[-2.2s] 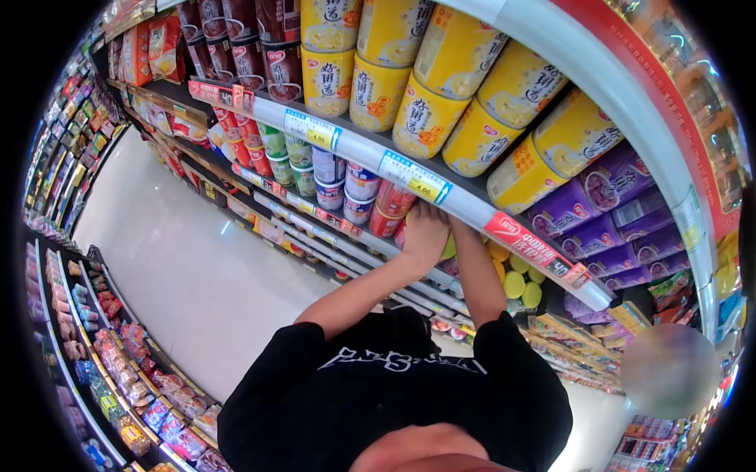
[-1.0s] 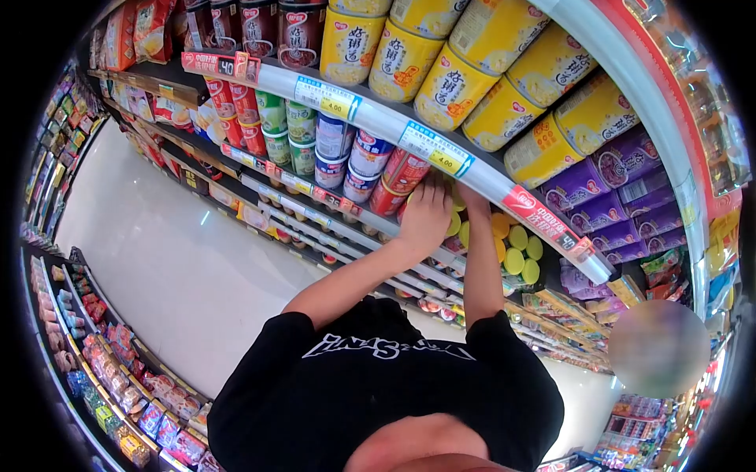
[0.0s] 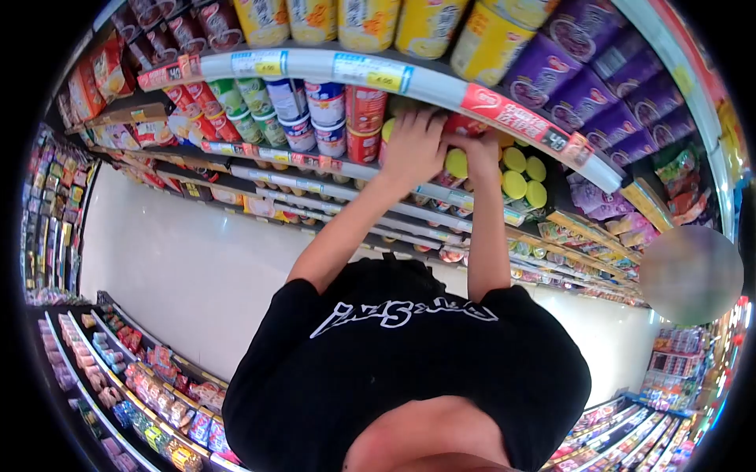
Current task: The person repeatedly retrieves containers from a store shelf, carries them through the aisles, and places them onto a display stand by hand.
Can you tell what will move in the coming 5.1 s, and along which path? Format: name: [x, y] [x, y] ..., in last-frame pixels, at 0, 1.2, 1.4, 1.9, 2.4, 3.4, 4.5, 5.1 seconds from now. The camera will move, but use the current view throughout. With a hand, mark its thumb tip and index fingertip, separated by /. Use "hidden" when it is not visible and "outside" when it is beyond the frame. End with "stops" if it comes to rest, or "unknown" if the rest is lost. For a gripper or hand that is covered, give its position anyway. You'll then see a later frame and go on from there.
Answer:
red can with yellow lid: [465, 126] [622, 340] [645, 354] [659, 399] [660, 426] [675, 398] [679, 394] [682, 384]
left hand: [444, 142]/[440, 116] [630, 339]/[628, 340] [651, 351]/[648, 355] [668, 386]/[663, 397] [668, 418]/[658, 427] [678, 388]/[672, 398] [679, 390]/[678, 395] [681, 381]/[681, 385]
right hand: [448, 137]/[462, 117] [615, 347]/[617, 344] [640, 358]/[641, 356] [656, 400]/[661, 399] [660, 426]/[662, 425] [678, 398]/[677, 397] [679, 400]/[681, 394] [683, 388]/[683, 385]

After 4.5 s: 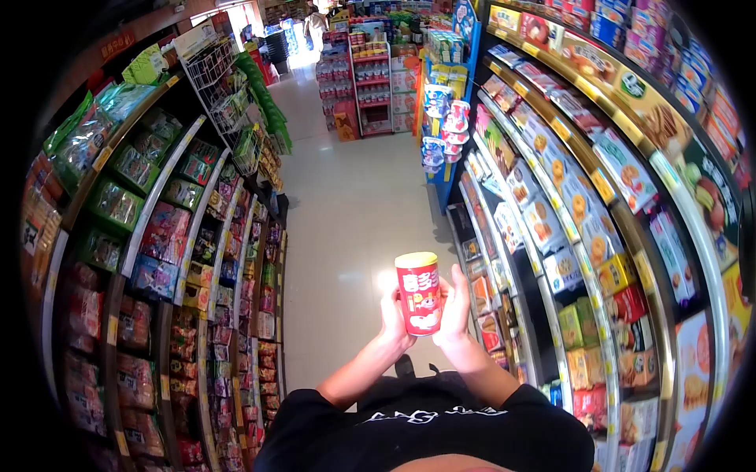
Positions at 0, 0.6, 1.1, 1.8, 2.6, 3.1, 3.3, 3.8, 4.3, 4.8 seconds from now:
red can with yellow lid: [418, 294] [384, 133] [364, 99] [348, 64] [354, 44] [362, 29] stops
left hand: [399, 284]/[425, 277] [373, 161]/[387, 154] [356, 131]/[366, 124] [347, 86]/[354, 82] [353, 61]/[358, 59] [362, 37]/[370, 39] [363, 34]/[369, 36] [364, 35]/[366, 38] [367, 34]/[366, 37] [352, 37]/[352, 40]
right hand: [460, 269]/[419, 274] [397, 139]/[384, 143] [365, 109]/[359, 113] [352, 69]/[350, 74] [357, 49]/[355, 53] [364, 37]/[367, 38] [364, 35]/[368, 32] [367, 35]/[370, 32] [367, 36]/[370, 31] [351, 38]/[351, 37]

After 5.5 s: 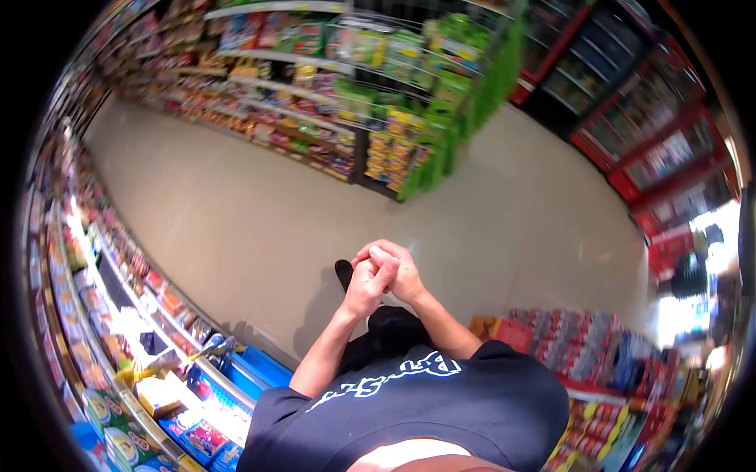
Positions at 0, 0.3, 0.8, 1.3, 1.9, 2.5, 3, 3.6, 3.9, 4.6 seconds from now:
left hand: [391, 262]/[393, 275] [261, 153]/[272, 177] [159, 165]/[169, 174] [123, 137]/[130, 143] [130, 96]/[137, 98] [127, 82]/[132, 85] [124, 81]/[127, 83] [113, 77]/[116, 77] [106, 83]/[109, 83] [102, 82]/[103, 84]
right hand: [373, 247]/[361, 257] [254, 150]/[253, 173] [156, 165]/[165, 176] [119, 137]/[124, 146] [126, 96]/[130, 100] [127, 83]/[129, 87] [122, 82]/[123, 85] [111, 76]/[112, 79] [105, 83]/[105, 85] [100, 85]/[100, 88]

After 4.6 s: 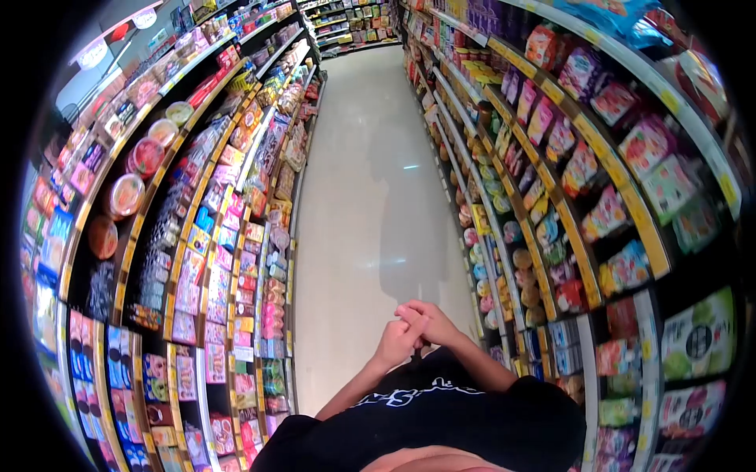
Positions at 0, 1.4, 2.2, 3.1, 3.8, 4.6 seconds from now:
red can with yellow lid: hidden hidden hidden [453, 38] [405, 93] [407, 236]
left hand: [423, 320]/[422, 340] [409, 68]/[407, 76] [447, 37]/[448, 32] [445, 37]/[453, 37] [394, 87]/[419, 89] [393, 202]/[413, 246]
right hand: [401, 309]/[396, 318] [407, 67]/[406, 73] [450, 33]/[458, 34] [448, 38]/[458, 42] [388, 98]/[418, 101] [366, 259]/[425, 270]

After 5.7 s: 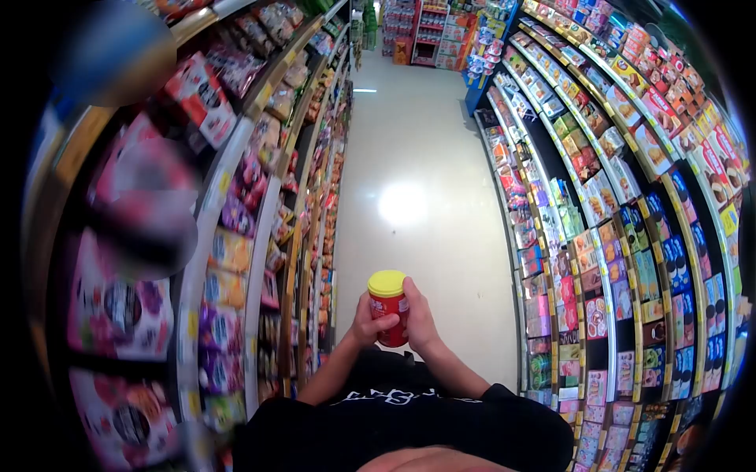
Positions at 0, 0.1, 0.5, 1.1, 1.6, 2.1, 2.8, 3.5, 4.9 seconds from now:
red can with yellow lid: [389, 308] [386, 249] [388, 139] [390, 65] [407, 49] [418, 26] [430, 12] [435, 4] outside
left hand: [396, 316]/[399, 291] [391, 257]/[398, 237] [394, 141]/[400, 138] [388, 63]/[395, 68] [405, 44]/[415, 53] [417, 26]/[423, 32] [431, 9]/[434, 15] [436, 4]/[438, 7] outside
right hand: [411, 279]/[385, 286] [409, 225]/[385, 235] [409, 128]/[390, 136] [392, 60]/[388, 69] [405, 53]/[410, 60] [417, 27]/[418, 31] [431, 13]/[428, 19] [435, 5]/[434, 8] outside

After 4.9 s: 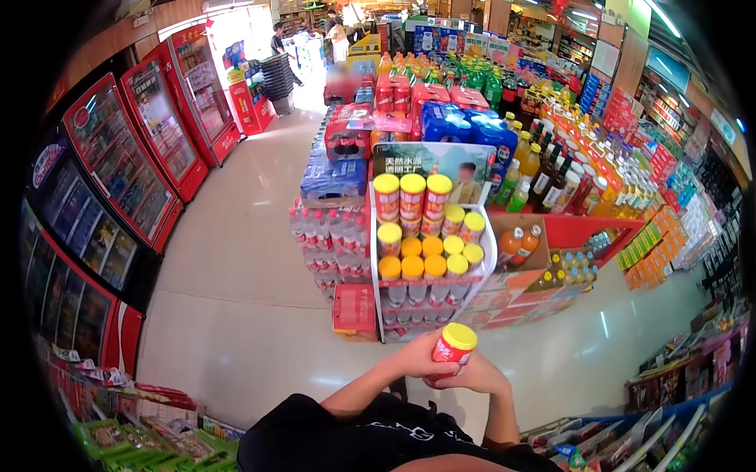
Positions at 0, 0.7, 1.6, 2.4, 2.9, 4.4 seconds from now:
red can with yellow lid: [450, 353] [478, 208] [465, 193] [448, 200] [448, 200] hidden
left hand: [456, 367]/[458, 335] [479, 227]/[461, 219] [470, 214]/[452, 206] [420, 321]/[398, 306] outside unknown
right hand: [439, 385]/[437, 358] [470, 218]/[478, 204] [460, 209]/[466, 186] [409, 317]/[402, 298] outside unknown

